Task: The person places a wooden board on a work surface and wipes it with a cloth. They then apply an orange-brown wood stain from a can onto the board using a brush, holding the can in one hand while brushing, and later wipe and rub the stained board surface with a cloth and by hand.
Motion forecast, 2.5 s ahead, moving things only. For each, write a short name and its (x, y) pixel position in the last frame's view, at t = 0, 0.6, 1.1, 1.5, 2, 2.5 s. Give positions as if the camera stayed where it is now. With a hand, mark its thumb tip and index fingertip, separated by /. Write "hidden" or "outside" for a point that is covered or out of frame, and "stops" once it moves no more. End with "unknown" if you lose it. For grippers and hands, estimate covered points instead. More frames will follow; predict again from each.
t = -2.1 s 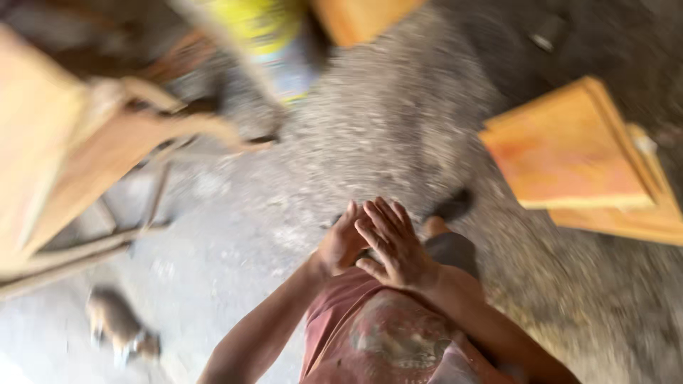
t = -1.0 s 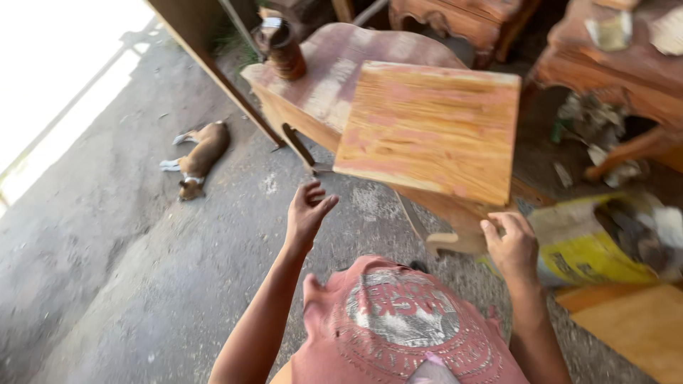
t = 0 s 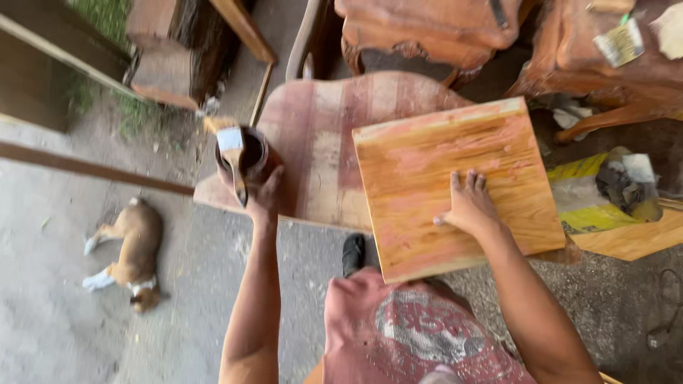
wooden board with pink filler patches: (457, 188) (454, 194) (450, 190) (450, 189) (432, 187) (466, 220)
can of wood stain: (244, 160) (337, 36) outside hidden hidden hidden
paintbrush: (232, 149) (326, 15) outside hidden hidden hidden
left hand: (283, 167)/(221, 158) (366, 54)/(317, 15) outside (373, 195)/(354, 182) (374, 184)/(348, 158) (407, 191)/(380, 166)
right hand: (434, 221)/(457, 169) (435, 221)/(460, 174) (456, 251)/(475, 229) (519, 221)/(565, 215) (500, 238)/(537, 237) (531, 283)/(536, 295)

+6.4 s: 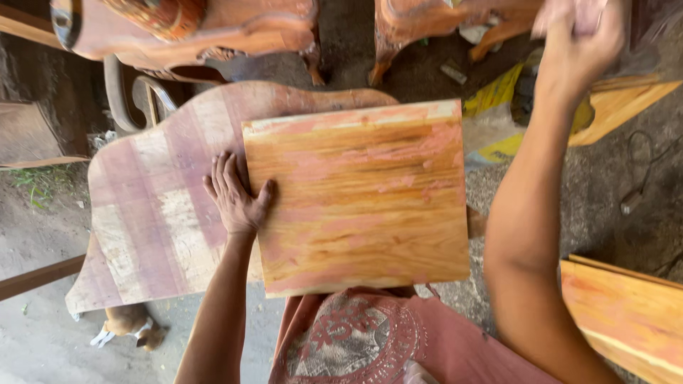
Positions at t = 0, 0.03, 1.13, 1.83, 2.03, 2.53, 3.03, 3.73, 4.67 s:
wooden board with pink filler patches: (359, 197) (358, 197) (343, 217) (344, 217) (340, 218) (342, 220) (342, 227) stops
piece of sandpaper: (582, 15) (577, 32) (470, 289) (351, 277) (459, 286) (366, 274) (449, 279) (432, 278) (437, 279)
left hand: (272, 179)/(230, 154) (272, 179)/(230, 154) (325, 223)/(313, 179) (324, 221)/(312, 178) (327, 223)/(314, 178) stops
right hand: (564, 10)/(575, 11) (548, 46)/(558, 48) (449, 275)/(443, 256) (365, 281)/(364, 262) (422, 276)/(428, 256) (382, 275)/(389, 262) (417, 279)/(415, 263) (401, 284)/(400, 261) (425, 288)/(418, 267)

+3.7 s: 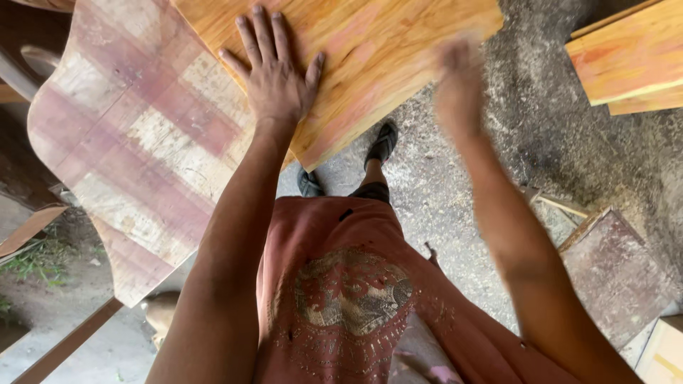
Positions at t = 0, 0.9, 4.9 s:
wooden board with pink filler patches: (336, 48) (338, 47) (368, 24)
piece of sandpaper: (461, 49) (466, 52) (313, 142)
left hand: (322, 53)/(272, 14) (322, 52)/(272, 12) (258, 92)/(242, 94)
right hand: (431, 82)/(417, 62) (458, 76)/(440, 54) (325, 171)/(310, 168)

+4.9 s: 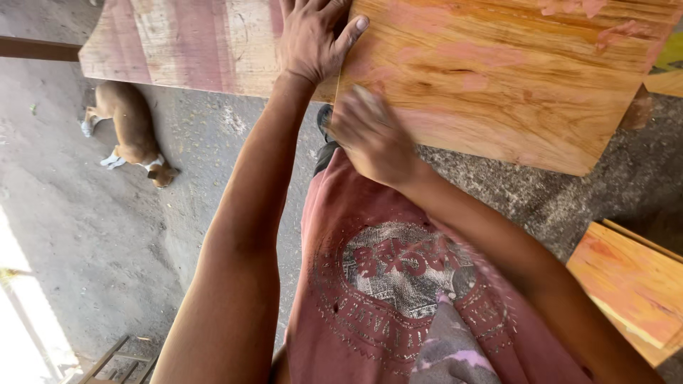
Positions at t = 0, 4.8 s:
piece of sandpaper: (361, 107) (364, 71)
right hand: (346, 138)/(338, 124) (377, 115)/(360, 96)

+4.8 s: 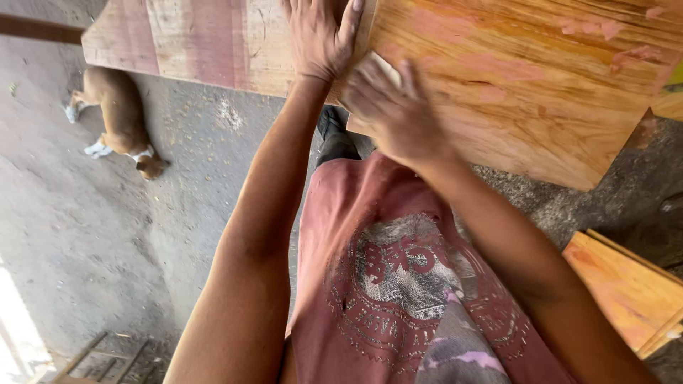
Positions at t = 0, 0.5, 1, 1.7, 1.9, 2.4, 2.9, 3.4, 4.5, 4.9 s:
wooden board with pink filler patches: hidden (501, 71) (495, 56) (523, 31) (524, 36) (519, 39) (518, 40) (515, 38) (510, 26) (487, 38)
piece of sandpaper: (376, 75) (459, 91) (444, 103) (633, 120) (522, 64) (651, 71) (609, 63) (588, 63) outside outside
right hand: (386, 121)/(370, 100) (432, 108)/(420, 93) (447, 100)/(471, 69) (574, 90)/(604, 67) (531, 65)/(552, 39) (599, 45)/(616, 29) (582, 48)/(603, 25) (546, 50)/(589, 29) outside outside/(681, 16)

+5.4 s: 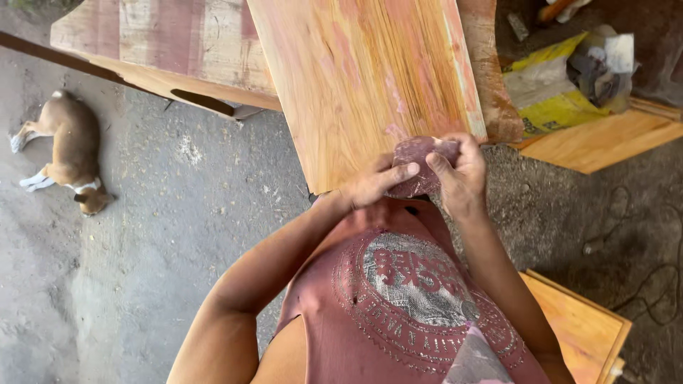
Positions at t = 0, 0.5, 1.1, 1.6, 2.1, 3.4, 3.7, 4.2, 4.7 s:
wooden board with pink filler patches: (368, 69) (365, 69) (377, 51) (378, 58) (388, 69) (388, 56) (394, 48) stops
piece of sandpaper: (420, 165) (319, 96) (331, 128) (323, 123) (330, 44) outside outside hidden hidden
left hand: (412, 157)/(419, 141) (344, 129)/(341, 102) (342, 116)/(347, 80) (342, 116)/(344, 83) (345, 61)/(345, 34) (369, 19)/outside outside unknown
right hand: (433, 155)/(442, 142) (382, 100)/(389, 60) (394, 82)/(415, 39) (398, 87)/(418, 43) (405, 80)/(428, 39) (407, 80)/(429, 40) (409, 74)/(434, 31) (409, 79)/(435, 41) (407, 79)/(431, 43)

